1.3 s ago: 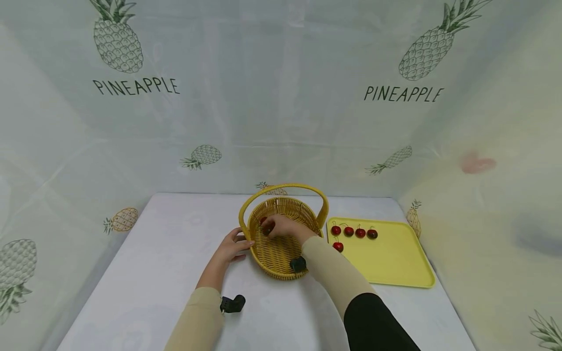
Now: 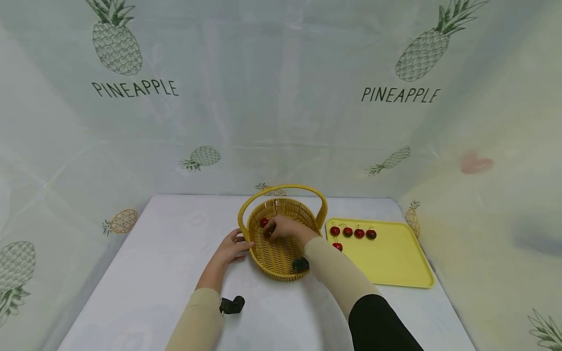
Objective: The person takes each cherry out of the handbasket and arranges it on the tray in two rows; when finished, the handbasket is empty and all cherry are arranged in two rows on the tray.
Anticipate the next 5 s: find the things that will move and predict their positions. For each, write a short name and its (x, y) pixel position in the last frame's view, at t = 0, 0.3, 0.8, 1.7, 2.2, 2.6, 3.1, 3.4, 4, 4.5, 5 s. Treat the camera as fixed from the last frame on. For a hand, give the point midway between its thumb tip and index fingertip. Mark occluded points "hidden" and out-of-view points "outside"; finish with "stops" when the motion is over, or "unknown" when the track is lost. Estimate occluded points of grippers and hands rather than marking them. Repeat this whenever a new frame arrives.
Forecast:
dark red cherry: (267, 234) (270, 236) (281, 239) (305, 244) (323, 241) (334, 241) (343, 243) (349, 243) (352, 246) stops
right hand: (266, 239) (269, 239) (280, 243) (305, 249) (323, 246) (334, 246) (345, 247) (350, 247) (354, 250) stops

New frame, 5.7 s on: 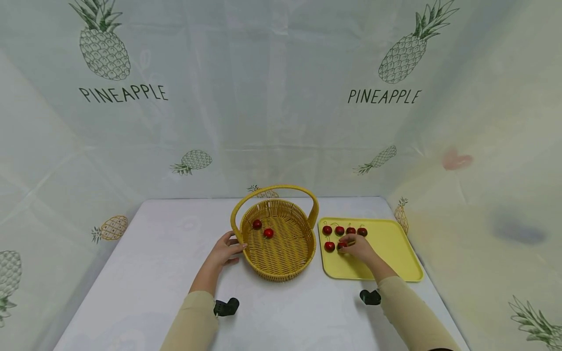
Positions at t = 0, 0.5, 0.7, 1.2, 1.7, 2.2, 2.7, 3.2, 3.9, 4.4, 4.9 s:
right hand: (343, 249) (344, 249) (346, 245) (329, 240) (310, 243) (291, 244) (279, 243) (270, 240) (266, 237) (263, 239) (262, 240)

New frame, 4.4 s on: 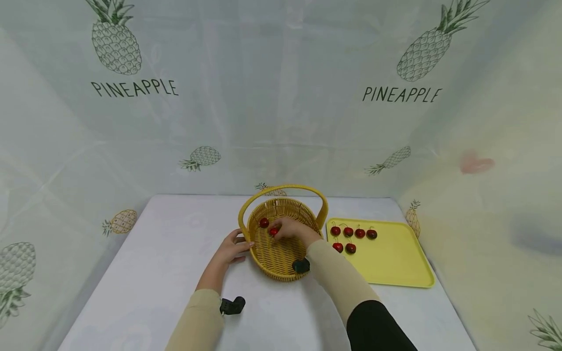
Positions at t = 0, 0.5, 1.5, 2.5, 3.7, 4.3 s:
bright red cherry: (273, 231) (273, 232) (283, 234) (298, 241) (334, 240) (350, 241)
right hand: (270, 238) (270, 239) (282, 240) (297, 247) (334, 245) (351, 245)

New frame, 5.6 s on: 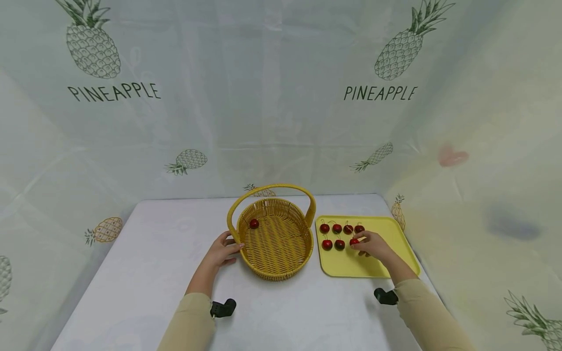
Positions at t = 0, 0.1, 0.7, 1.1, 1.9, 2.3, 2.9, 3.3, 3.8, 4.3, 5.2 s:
right hand: (356, 246) (356, 246) (355, 250) (356, 251) (355, 252) (355, 251) (355, 251) (356, 252) (356, 251) (354, 242) (305, 241)

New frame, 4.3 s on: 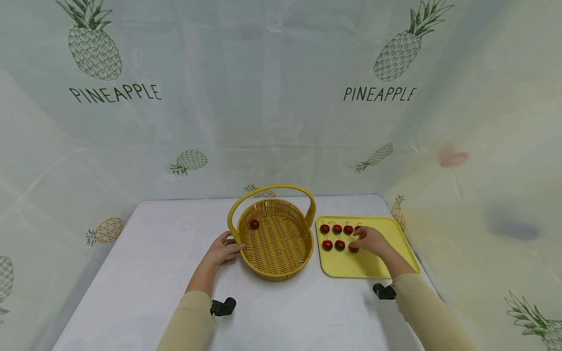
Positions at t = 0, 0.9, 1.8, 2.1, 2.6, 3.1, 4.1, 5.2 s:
red cherry: (255, 224) (255, 224) (255, 224) (255, 224) (255, 224) (253, 223) (255, 225) (268, 228)
right hand: (355, 242) (306, 241) (270, 233) (264, 230) (259, 227) (254, 227) (253, 230) (266, 233)

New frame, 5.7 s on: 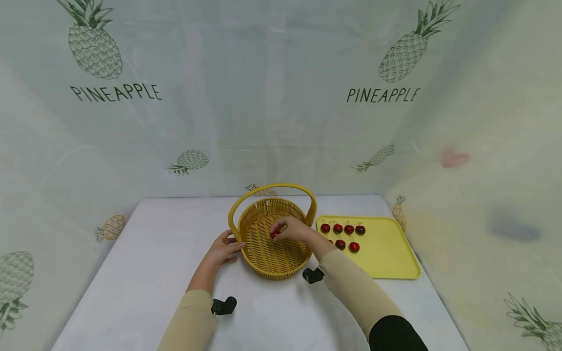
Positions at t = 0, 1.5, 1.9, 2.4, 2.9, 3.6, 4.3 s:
red cherry: (275, 234) (309, 241) (321, 238) (335, 239) (348, 241) (365, 243) (369, 247)
right hand: (273, 240) (308, 246) (321, 242) (336, 239) (351, 242) (367, 245) (371, 251)

